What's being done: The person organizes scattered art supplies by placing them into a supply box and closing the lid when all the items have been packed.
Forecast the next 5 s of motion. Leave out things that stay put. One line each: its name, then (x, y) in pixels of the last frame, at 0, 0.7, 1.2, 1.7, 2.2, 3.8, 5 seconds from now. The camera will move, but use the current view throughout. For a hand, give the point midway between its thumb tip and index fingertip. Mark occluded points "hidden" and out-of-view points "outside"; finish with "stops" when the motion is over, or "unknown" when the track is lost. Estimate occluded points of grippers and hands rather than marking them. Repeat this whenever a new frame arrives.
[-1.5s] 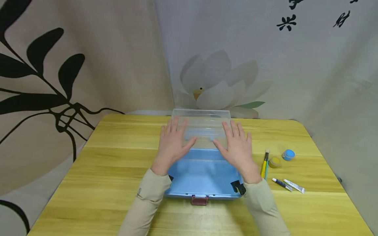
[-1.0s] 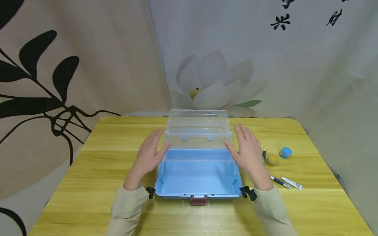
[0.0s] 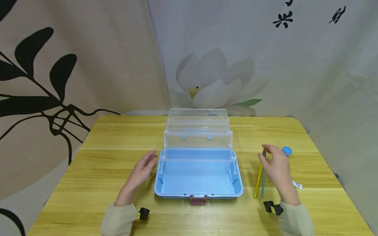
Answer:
black paint tube: (281, 184) (281, 184) (274, 179) (275, 179) (274, 177) (248, 157) (210, 148)
left hand: (152, 154) (156, 162) (158, 166) stops
right hand: (257, 150) (270, 170) (270, 177) (270, 179) (268, 178) (243, 158) (203, 148)

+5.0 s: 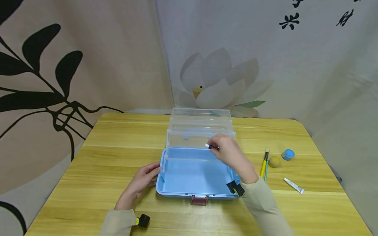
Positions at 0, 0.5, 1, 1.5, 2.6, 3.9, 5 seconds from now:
black paint tube: (213, 147) (193, 147) (185, 148) (183, 151) (184, 152) (188, 153) (188, 153)
right hand: (205, 148) (186, 148) (180, 149) (178, 152) (178, 152) (198, 148) (235, 149)

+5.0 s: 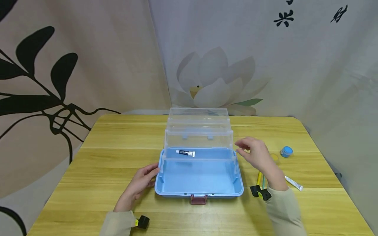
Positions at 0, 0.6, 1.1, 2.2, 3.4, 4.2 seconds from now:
white paint tube: (294, 183) (294, 183) (294, 183) (288, 178) (267, 159) (220, 147)
right hand: (232, 148) (253, 152) (270, 160) (283, 179) (263, 162) (216, 149)

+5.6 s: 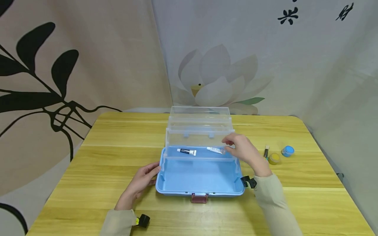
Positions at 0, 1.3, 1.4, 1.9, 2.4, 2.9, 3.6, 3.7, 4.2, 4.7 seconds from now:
yellow paintbrush: (266, 155) (266, 155) (266, 155) (260, 171) (262, 165) (262, 147) (241, 129) (239, 128) (228, 124) (216, 122)
right hand: (220, 146) (260, 164) (260, 165) (259, 169) (260, 168) (257, 150) (241, 133) (238, 132) (228, 128) (216, 125)

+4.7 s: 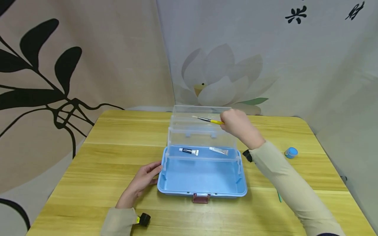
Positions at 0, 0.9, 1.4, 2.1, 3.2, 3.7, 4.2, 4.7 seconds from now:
yellow paintbrush: (221, 123) (205, 122) stops
right hand: (219, 125) (203, 123) (203, 123) (199, 123) (211, 122) (222, 124) (231, 129) (242, 138)

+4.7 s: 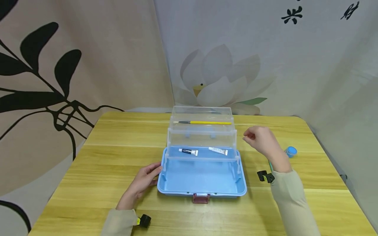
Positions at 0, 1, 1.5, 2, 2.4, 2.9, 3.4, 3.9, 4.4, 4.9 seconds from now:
thin teal paintbrush: (271, 167) (271, 167) (271, 167) (274, 174) (274, 173) (270, 165) (266, 151) (258, 137) (238, 123) (214, 120)
right hand: (241, 138) (259, 157) (266, 167) (269, 172) (271, 174) (269, 170) (264, 154) (257, 141) (239, 129) (215, 124)

